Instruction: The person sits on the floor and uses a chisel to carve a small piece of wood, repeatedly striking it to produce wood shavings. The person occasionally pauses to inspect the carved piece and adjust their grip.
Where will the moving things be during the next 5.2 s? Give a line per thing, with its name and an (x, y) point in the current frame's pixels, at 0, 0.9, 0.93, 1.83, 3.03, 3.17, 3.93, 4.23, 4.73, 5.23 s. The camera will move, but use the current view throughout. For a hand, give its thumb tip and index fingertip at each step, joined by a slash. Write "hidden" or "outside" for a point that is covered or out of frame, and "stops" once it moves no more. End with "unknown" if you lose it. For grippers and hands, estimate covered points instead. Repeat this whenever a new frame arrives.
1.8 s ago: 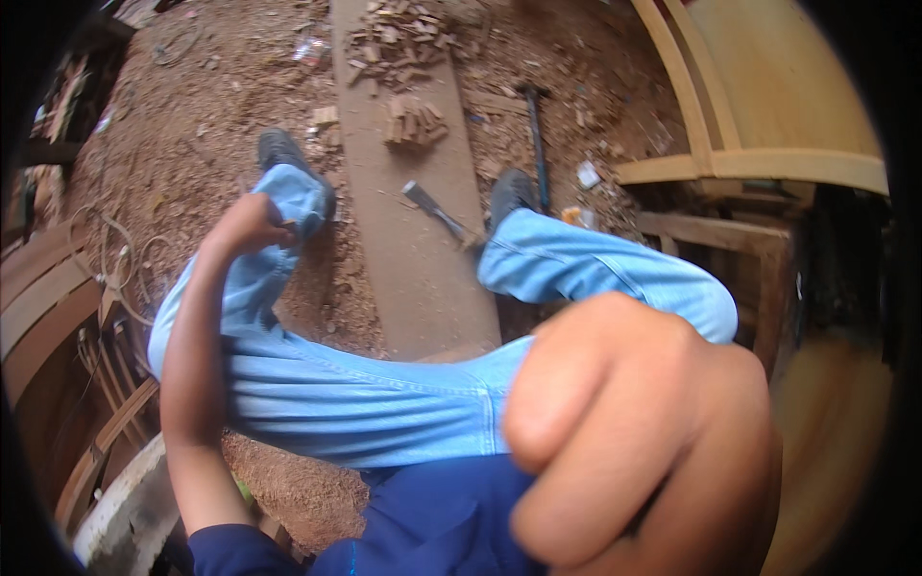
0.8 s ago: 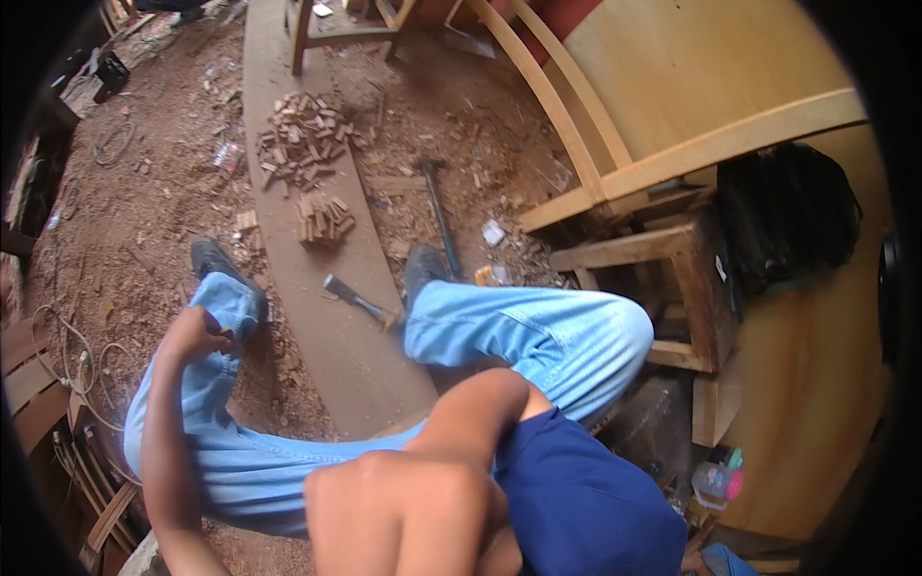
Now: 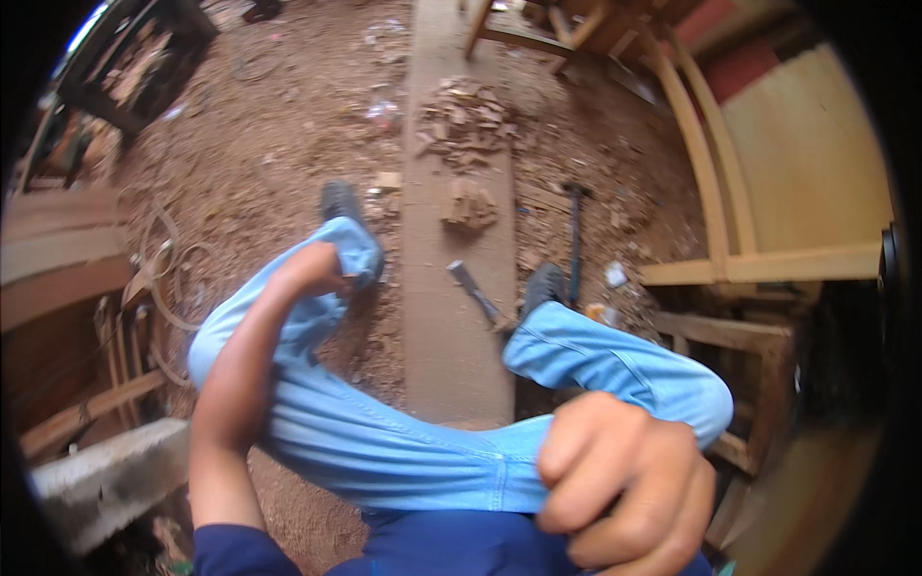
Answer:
wooden-handled chisel: (481, 298) (481, 298) (481, 298) (481, 298) (481, 298) (482, 300) (484, 292) (481, 294) (468, 268) (461, 261)
right hand: outside outside outside outside (484, 284)/(500, 275) (482, 304)/(498, 286) (494, 308)/(503, 304) (494, 309)/(500, 310) (468, 269)/(491, 247) (464, 265)/(478, 244)

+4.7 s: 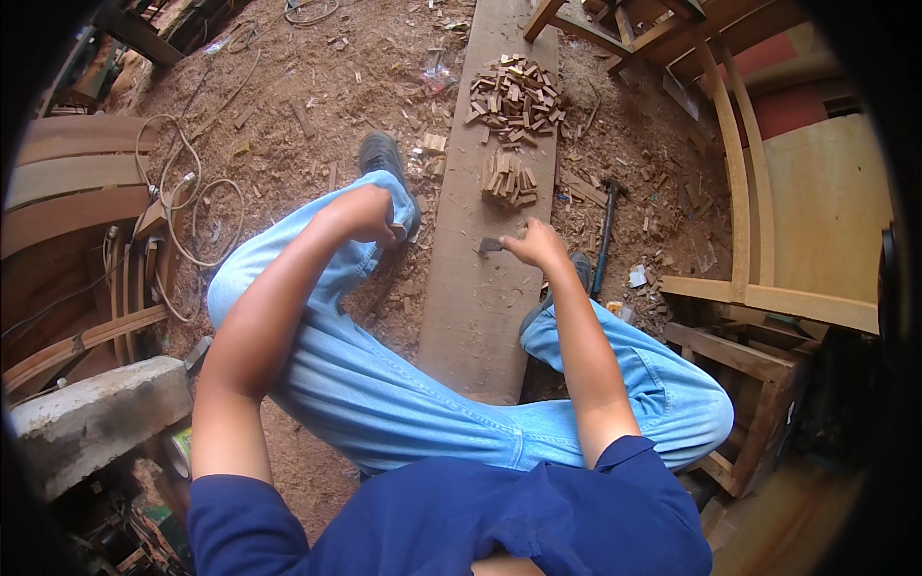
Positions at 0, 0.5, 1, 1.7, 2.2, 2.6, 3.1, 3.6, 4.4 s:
wooden-handled chisel: (509, 242) (504, 234) (489, 237) (486, 240) (505, 240) (505, 238) (522, 246) (525, 247) (514, 246)
right hand: (504, 243)/(528, 226) (501, 239)/(518, 220) (488, 243)/(502, 227) (487, 242)/(501, 226) (515, 230)/(524, 211) (503, 239)/(515, 225) (528, 240)/(548, 218) (530, 247)/(546, 221) (521, 249)/(526, 220)

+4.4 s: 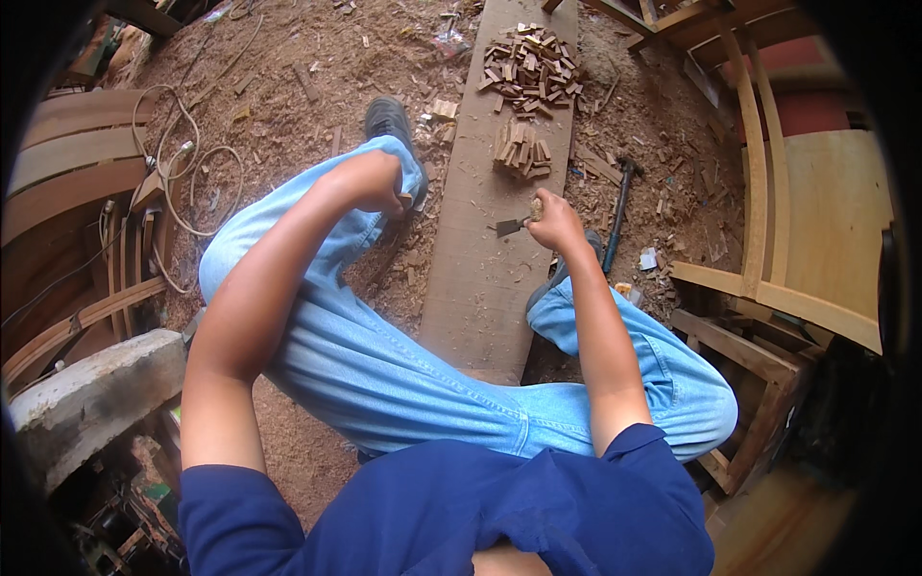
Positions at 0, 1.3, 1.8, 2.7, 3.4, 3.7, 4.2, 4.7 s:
wooden-handled chisel: (527, 220) (520, 214) (513, 217) (535, 214) (521, 215) (496, 243) (461, 236) (435, 278)
right hand: (533, 223)/(539, 193) (526, 215)/(530, 188) (523, 224)/(523, 197) (543, 215)/(548, 194) (526, 216)/(531, 199) (503, 241)/(503, 225) (468, 234)/(471, 216) (441, 285)/(443, 272)

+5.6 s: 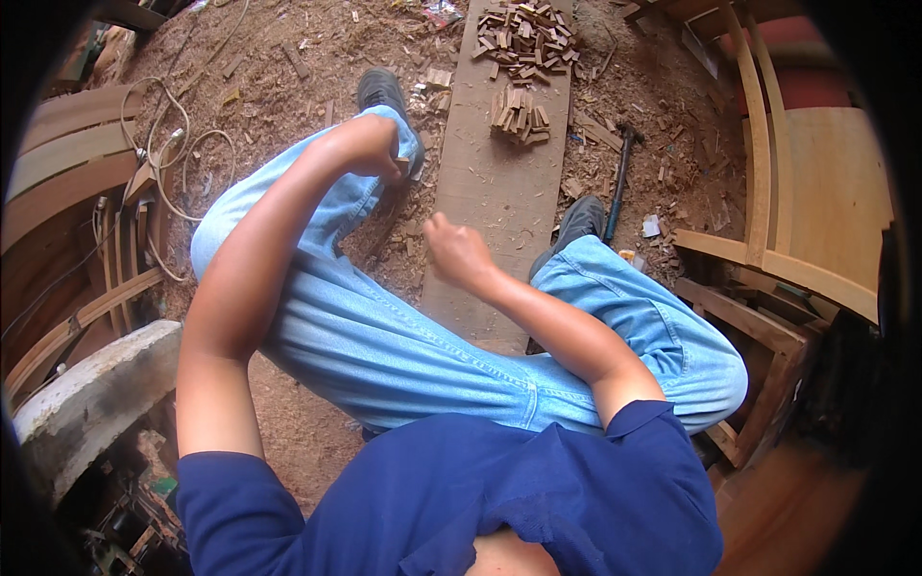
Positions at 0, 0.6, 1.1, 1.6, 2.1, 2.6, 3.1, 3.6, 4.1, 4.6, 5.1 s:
wooden-handled chisel: (431, 253) (480, 199) (488, 196) (437, 247) (484, 217) (444, 228) (442, 235) (495, 193) (416, 241) (475, 222) (457, 214)
right hand: (441, 253)/(438, 237) (479, 187)/(494, 174) (489, 201)/(495, 182) (449, 242)/(440, 223) (491, 210)/(487, 201) (454, 225)/(447, 208) (454, 230)/(452, 223) (502, 193)/(498, 178) (430, 240)/(424, 227) (486, 215)/(483, 204) (465, 214)/(464, 194)

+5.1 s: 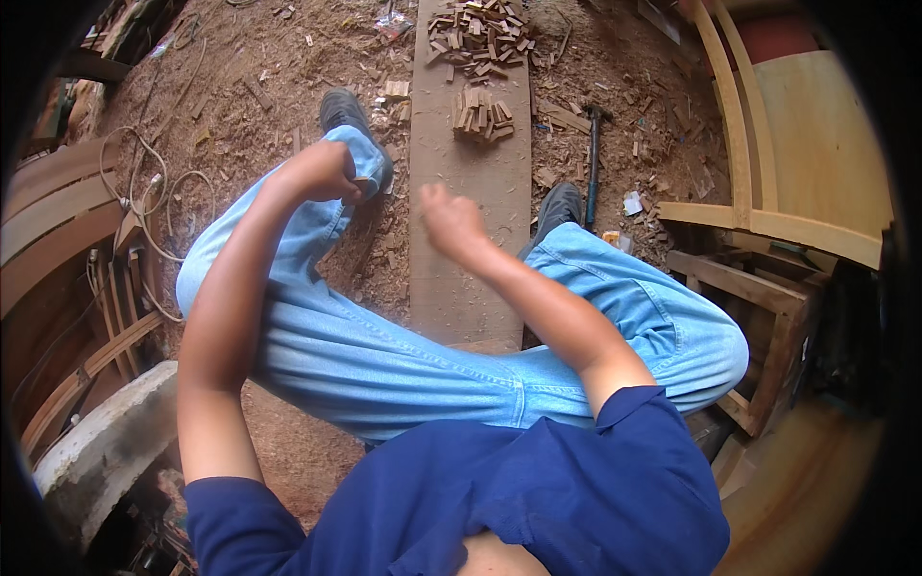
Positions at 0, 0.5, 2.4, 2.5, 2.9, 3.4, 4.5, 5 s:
wooden-handled chisel: (429, 222) (393, 259) (396, 265) (393, 265) (430, 237) (384, 281) (411, 234) (395, 267)
right hand: (437, 220)/(433, 201) (405, 256)/(400, 246) (410, 272)/(405, 256) (408, 275)/(403, 256) (438, 231)/(436, 225) (403, 279)/(395, 267) (424, 233)/(421, 216) (405, 277)/(400, 254)

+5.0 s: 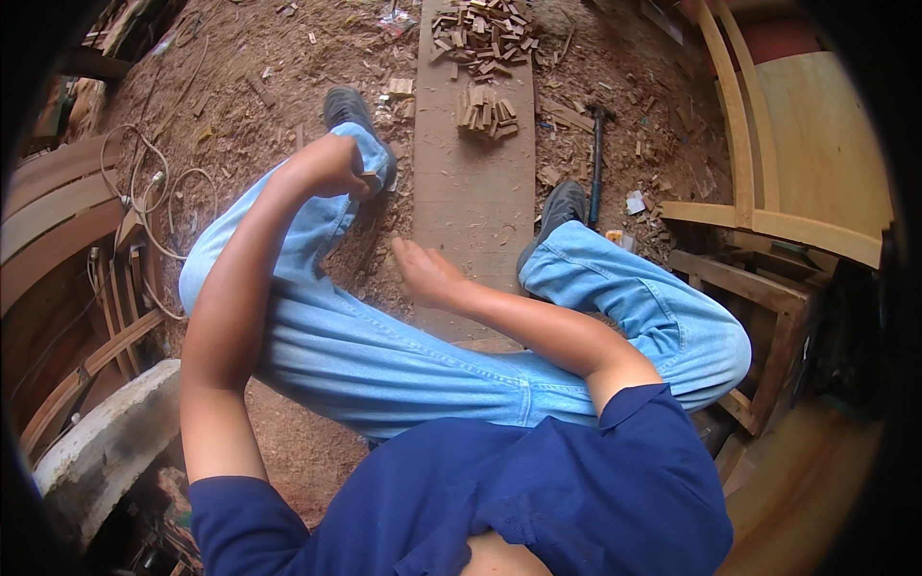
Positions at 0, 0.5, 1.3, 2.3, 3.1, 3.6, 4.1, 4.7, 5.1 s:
wooden-handled chisel: (399, 265) (454, 192) (415, 248) (385, 271) (390, 285) (469, 190) (385, 281) (431, 246) (420, 227)
right hand: (410, 274)/(405, 251) (463, 203)/(461, 182) (424, 245)/(413, 222) (401, 274)/(391, 252) (400, 291)/(391, 267) (477, 198)/(479, 178) (401, 285)/(393, 267) (443, 242)/(438, 226) (436, 228)/(432, 207)

